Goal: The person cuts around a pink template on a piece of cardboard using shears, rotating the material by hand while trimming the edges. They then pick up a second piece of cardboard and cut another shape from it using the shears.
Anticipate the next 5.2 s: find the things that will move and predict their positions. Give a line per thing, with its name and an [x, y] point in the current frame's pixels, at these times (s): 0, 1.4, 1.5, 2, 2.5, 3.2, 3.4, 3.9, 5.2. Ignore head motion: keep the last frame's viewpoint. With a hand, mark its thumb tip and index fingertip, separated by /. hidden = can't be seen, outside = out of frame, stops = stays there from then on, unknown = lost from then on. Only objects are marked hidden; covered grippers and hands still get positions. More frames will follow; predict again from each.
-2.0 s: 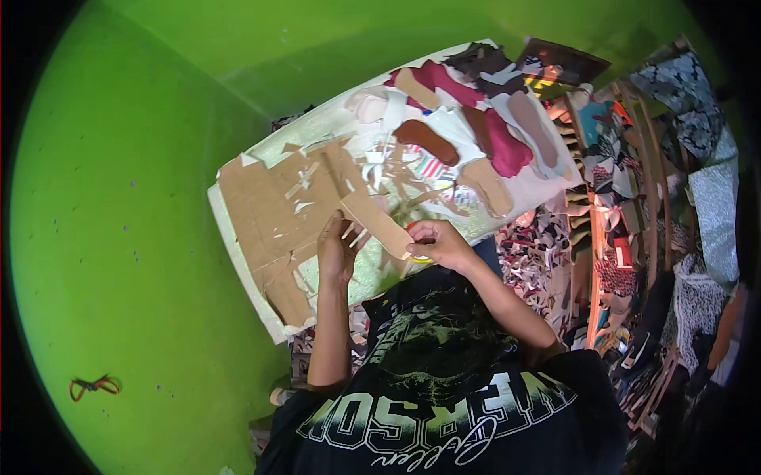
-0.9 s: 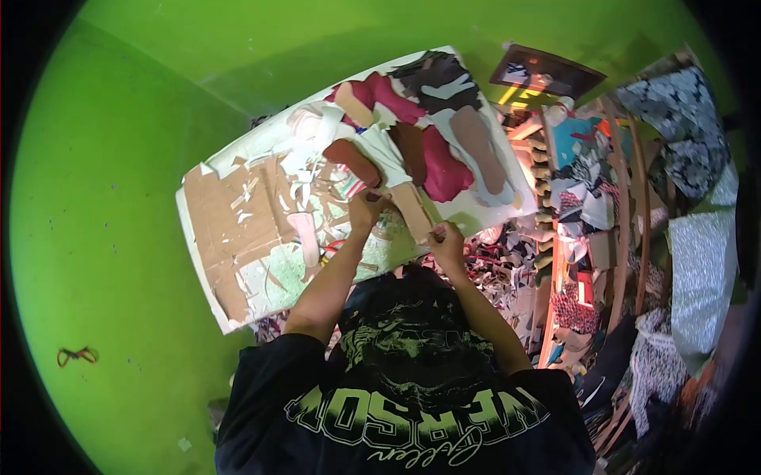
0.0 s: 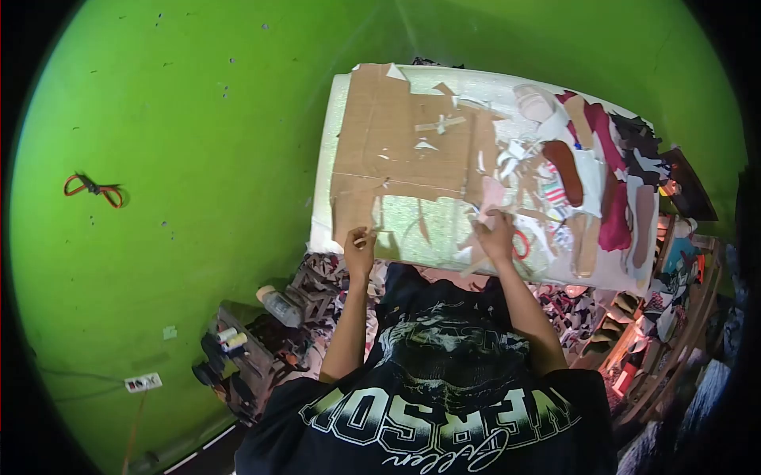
pink insole template: [490, 202] [344, 219] [344, 219] [356, 214] [352, 221] stops
left hand: [374, 235]/[364, 229] [338, 217]/[346, 221] [336, 214]/[346, 218] [329, 214]/[350, 217] [348, 239]/[352, 233] [354, 235]/[353, 233] stops
right hand: [477, 225]/[490, 214] [345, 234]/[355, 230] [346, 234]/[356, 231] [350, 230]/[361, 229] [347, 229]/[365, 224] [357, 222]/[354, 201] [356, 222]/[350, 199] [358, 204]/[351, 186] [459, 231]/[460, 221]

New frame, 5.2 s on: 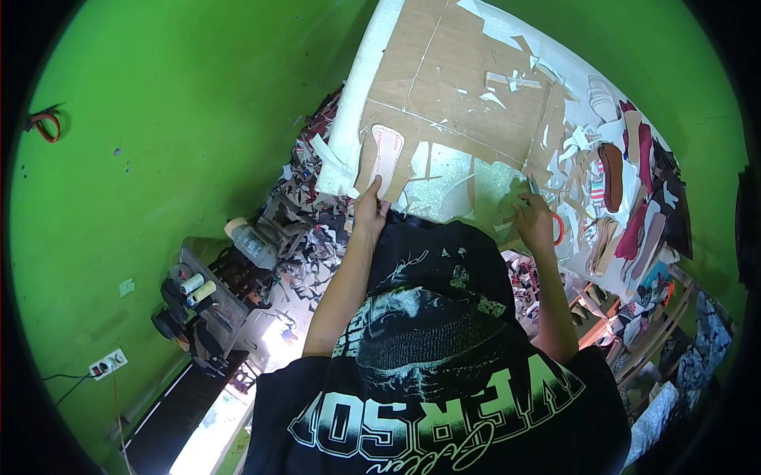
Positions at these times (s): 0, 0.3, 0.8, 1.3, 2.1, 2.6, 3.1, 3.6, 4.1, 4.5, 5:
shears with yellow and orange handles: [543, 211] [543, 211] [543, 211] [540, 216] [539, 216] [535, 263] [441, 182] [438, 174] [430, 173] [428, 165] [427, 149]
left hand: [379, 177]/[381, 178] [380, 178]/[380, 177] [383, 177]/[377, 172] [383, 178]/[382, 172] [380, 173]/[369, 162] [377, 174]/[364, 159] [375, 173]/[362, 159] [372, 177]/[359, 163] [373, 182]/[358, 168] [371, 184]/[360, 171] [370, 189]/[361, 177]
right hand: [519, 209]/[522, 197] [438, 186]/[435, 167] [414, 189]/[407, 161] [543, 230]/[552, 212] [543, 233]/[552, 216] [525, 265]/[532, 249] [443, 183]/[448, 199] [446, 170]/[448, 196] [435, 166]/[437, 189] [430, 161]/[435, 183] [427, 138]/[437, 163]

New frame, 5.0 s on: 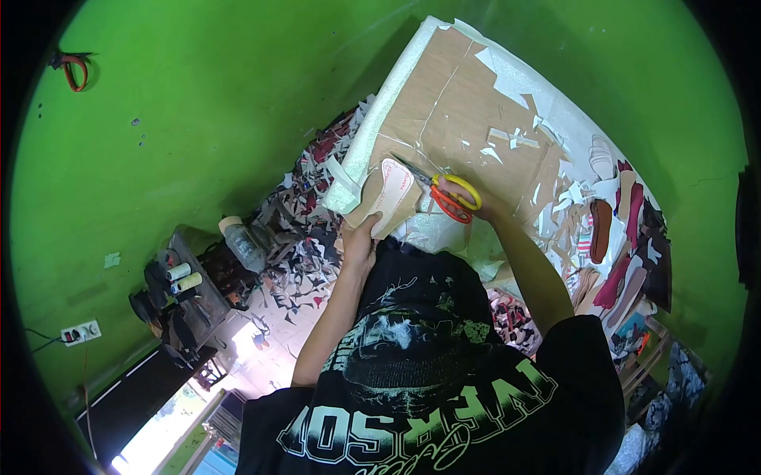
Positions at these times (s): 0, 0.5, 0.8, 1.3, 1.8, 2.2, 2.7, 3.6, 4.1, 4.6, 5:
pink insole template: [391, 194] [387, 196] [380, 200] [378, 201] [376, 199] [382, 205] [372, 194] [440, 216] [488, 144] [510, 131] [542, 150]
shears with yellow and orange handles: [438, 186] [436, 173] [430, 170] [422, 166] [424, 166] [417, 163] [413, 167] [505, 181] [564, 194] [578, 204] [604, 233]
rough brown cardboard piece with white strip: [385, 197] [381, 204] [376, 207] [375, 206] [371, 204] [378, 212] [371, 203] [432, 213] [494, 154] [506, 148] [532, 163]
left hand: [379, 214]/[372, 201] [372, 218]/[367, 203] [368, 220]/[362, 205] [366, 219]/[362, 203] [363, 218]/[358, 201] [366, 225]/[366, 207] [363, 214]/[355, 197] [438, 177]/[443, 160] [485, 95]/[469, 60] [483, 79]/[470, 52] [488, 131]/[483, 93]
right hand: [441, 176]/[445, 200] [434, 162]/[436, 177] [427, 169]/[430, 178] [426, 161]/[420, 170] [422, 170]/[425, 174] [416, 159]/[422, 166] [394, 189]/[394, 172] [450, 211]/[477, 173] [503, 210]/[532, 167] [541, 195]/[560, 182] [590, 204]/[597, 208]

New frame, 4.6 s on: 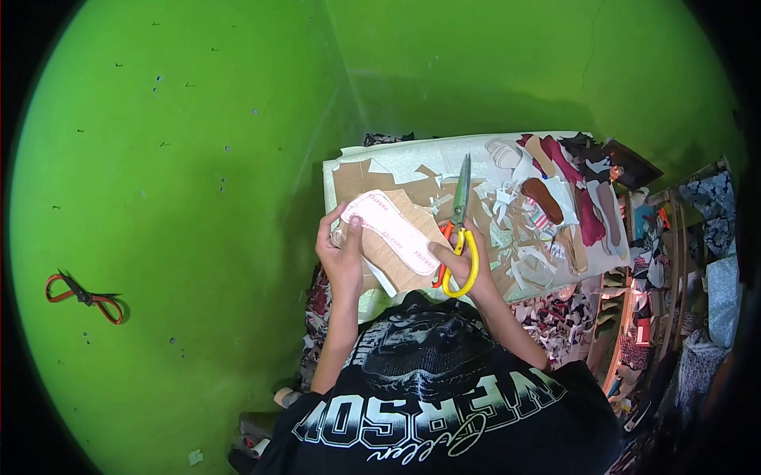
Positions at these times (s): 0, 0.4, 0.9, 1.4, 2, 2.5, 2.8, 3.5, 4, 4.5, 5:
pink insole template: [392, 232] [414, 226] [417, 227] [411, 233] [407, 237] [405, 239] [405, 241] [407, 249] [404, 250] [409, 224] [353, 204]
shears with yellow and orange handles: [459, 230] [490, 227] [493, 231] [476, 238] [470, 243] [466, 244] [468, 243] [469, 239] [469, 241] [469, 232] [446, 278]
rough brown cardboard piece with white strip: [397, 241] [414, 237] [416, 235] [410, 243] [407, 244] [407, 245] [408, 245] [410, 254] [409, 254] [409, 226] [357, 205]
left hand: [361, 219]/[348, 207] [380, 243]/[365, 227] [367, 231]/[361, 224] [368, 222]/[363, 211] [372, 221]/[370, 209] [372, 221]/[368, 206] [371, 221]/[369, 205] [382, 236]/[385, 224] [384, 237]/[386, 219] [423, 252]/[414, 229] [384, 222]/[361, 203]
right hand: [433, 247]/[441, 228] [465, 224]/[476, 218] [452, 239]/[472, 221] [438, 259]/[457, 232] [433, 269]/[449, 232] [432, 267]/[440, 233] [432, 265]/[438, 234] [436, 265]/[447, 233] [435, 268]/[445, 232] [431, 245]/[449, 222] [425, 313]/[441, 276]

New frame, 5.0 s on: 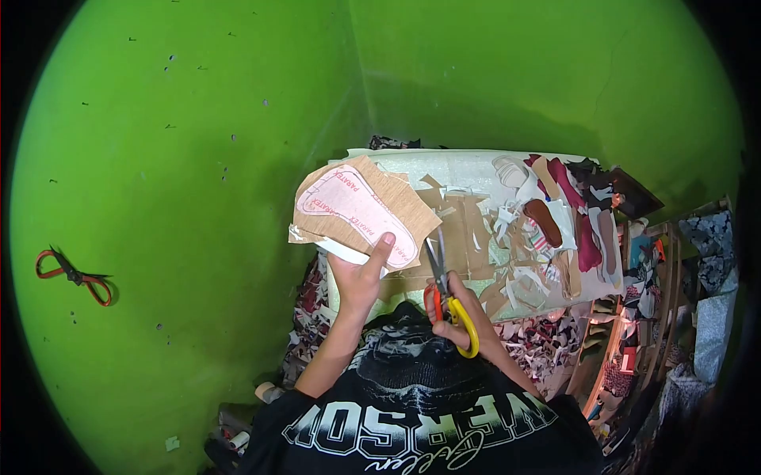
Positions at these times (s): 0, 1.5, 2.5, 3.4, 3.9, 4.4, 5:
pink insole template: [360, 214] [382, 217] [408, 235] [424, 249] [435, 272] [420, 286] [417, 265]
shears with yellow and orange handles: [446, 297] [444, 297] [444, 282] [451, 266] [491, 252] [475, 277] [472, 275]
rough brown cardboard piece with white strip: [364, 215] [382, 220] [406, 238] [414, 252] [424, 270] [414, 279] [408, 264]
left hand: [390, 235]/[368, 213] [404, 246]/[386, 219] [420, 265]/[410, 232] [432, 283]/[431, 251] [438, 304]/[436, 264] [428, 260]/[423, 245] [413, 242]/[408, 230]
right hand: [422, 330]/[440, 294] [422, 337]/[449, 300] [425, 318]/[441, 279] [438, 281]/[450, 272] [452, 261]/[468, 241] [434, 287]/[460, 266] [434, 290]/[451, 268]

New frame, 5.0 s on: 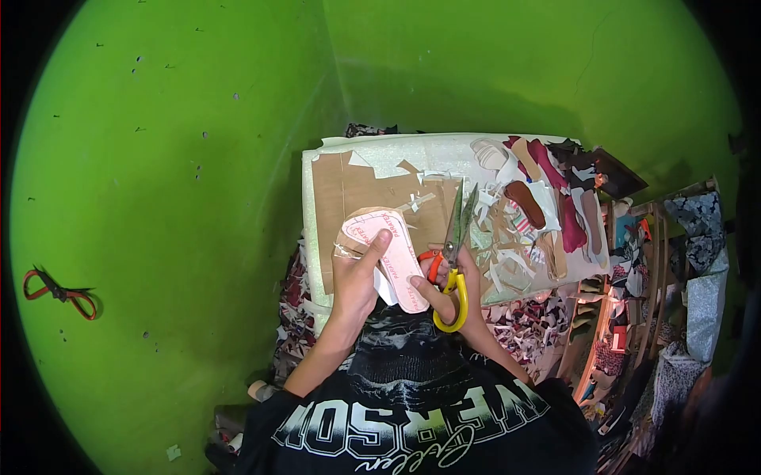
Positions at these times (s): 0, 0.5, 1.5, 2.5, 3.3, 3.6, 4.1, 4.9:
pink insole template: [394, 255] [393, 265] [389, 253] [389, 278] [383, 288] [382, 293] [378, 299] [387, 294]
shears with yellow and orange handles: [452, 262] [429, 274] [446, 264] [432, 278] [445, 283] [453, 289] [454, 292] [445, 261]
rough brown cardboard piece with white strip: [384, 254] [383, 261] [380, 253] [381, 275] [378, 282] [378, 288] [375, 295] [383, 289]
left hand: [388, 231]/[382, 218] [392, 238]/[386, 224] [377, 229]/[372, 218] [393, 247]/[390, 233] [398, 261]/[396, 245] [405, 274]/[404, 257] [406, 287]/[408, 267] [410, 279]/[407, 263]
right hand: [413, 280]/[430, 256] [402, 304]/[426, 261] [413, 281]/[424, 259] [422, 304]/[438, 275] [434, 322]/[453, 278] [439, 328]/[459, 285] [440, 334]/[461, 287] [416, 299]/[440, 263]

